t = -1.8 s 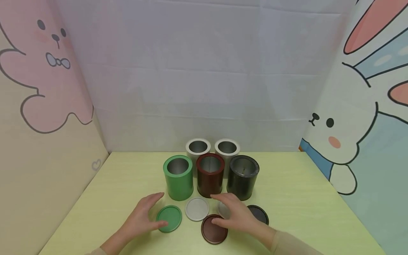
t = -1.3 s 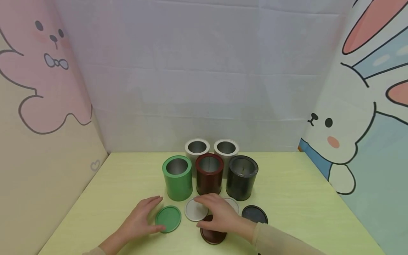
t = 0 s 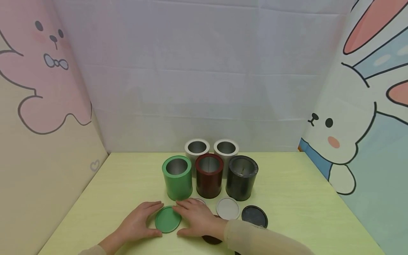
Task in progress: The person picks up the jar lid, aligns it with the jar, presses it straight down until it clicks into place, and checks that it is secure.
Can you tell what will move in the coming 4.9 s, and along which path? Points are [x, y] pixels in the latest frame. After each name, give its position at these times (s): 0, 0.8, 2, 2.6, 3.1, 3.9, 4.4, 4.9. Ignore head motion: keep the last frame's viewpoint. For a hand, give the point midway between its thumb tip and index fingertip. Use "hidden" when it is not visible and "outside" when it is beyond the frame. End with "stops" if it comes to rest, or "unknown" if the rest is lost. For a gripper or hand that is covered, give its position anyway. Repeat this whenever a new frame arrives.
green round jar lid: [168, 220] [167, 219] [168, 217] [170, 215] [172, 212] [176, 205] [179, 199] [180, 192]
left hand: [163, 219] [164, 220] [163, 218] [165, 216] [166, 213] [170, 207] [172, 202] [172, 195]

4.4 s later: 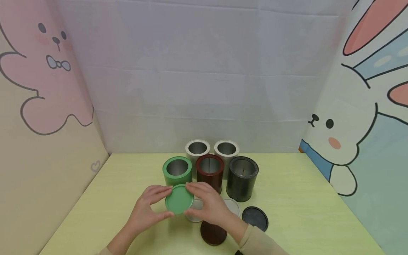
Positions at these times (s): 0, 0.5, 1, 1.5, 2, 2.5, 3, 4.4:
green round jar lid: [179, 200] [180, 192] [180, 183] [178, 176] [178, 170] stops
left hand: [172, 202] [172, 195] [172, 186] [172, 178] [172, 172] [170, 166] [170, 166] [173, 168]
right hand: [184, 199] [185, 192] [185, 183] unknown

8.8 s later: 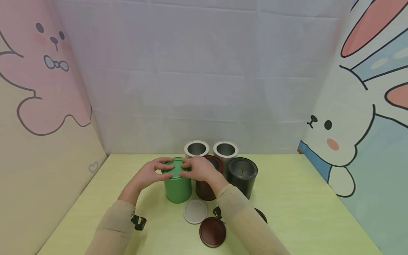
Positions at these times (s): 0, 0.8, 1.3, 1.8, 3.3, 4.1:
left hand: [172, 171] [173, 172] [172, 172] [172, 170] [176, 186] [196, 220]
right hand: [179, 170] [179, 171] [179, 171] [180, 171] [210, 192] [219, 220]

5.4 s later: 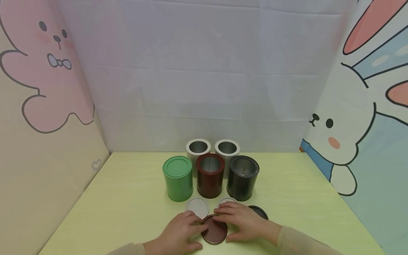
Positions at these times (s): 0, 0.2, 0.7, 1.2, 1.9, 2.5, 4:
dark red round jar lid: [214, 229] [213, 230] [213, 232] [212, 232] [211, 224] [212, 217] [213, 189]
left hand: [205, 236] [204, 236] [206, 236] [206, 234] [204, 227] [205, 218] [206, 191]
right hand: [218, 229] [217, 230] [216, 233] [216, 234] [215, 224] [216, 217] [217, 190]

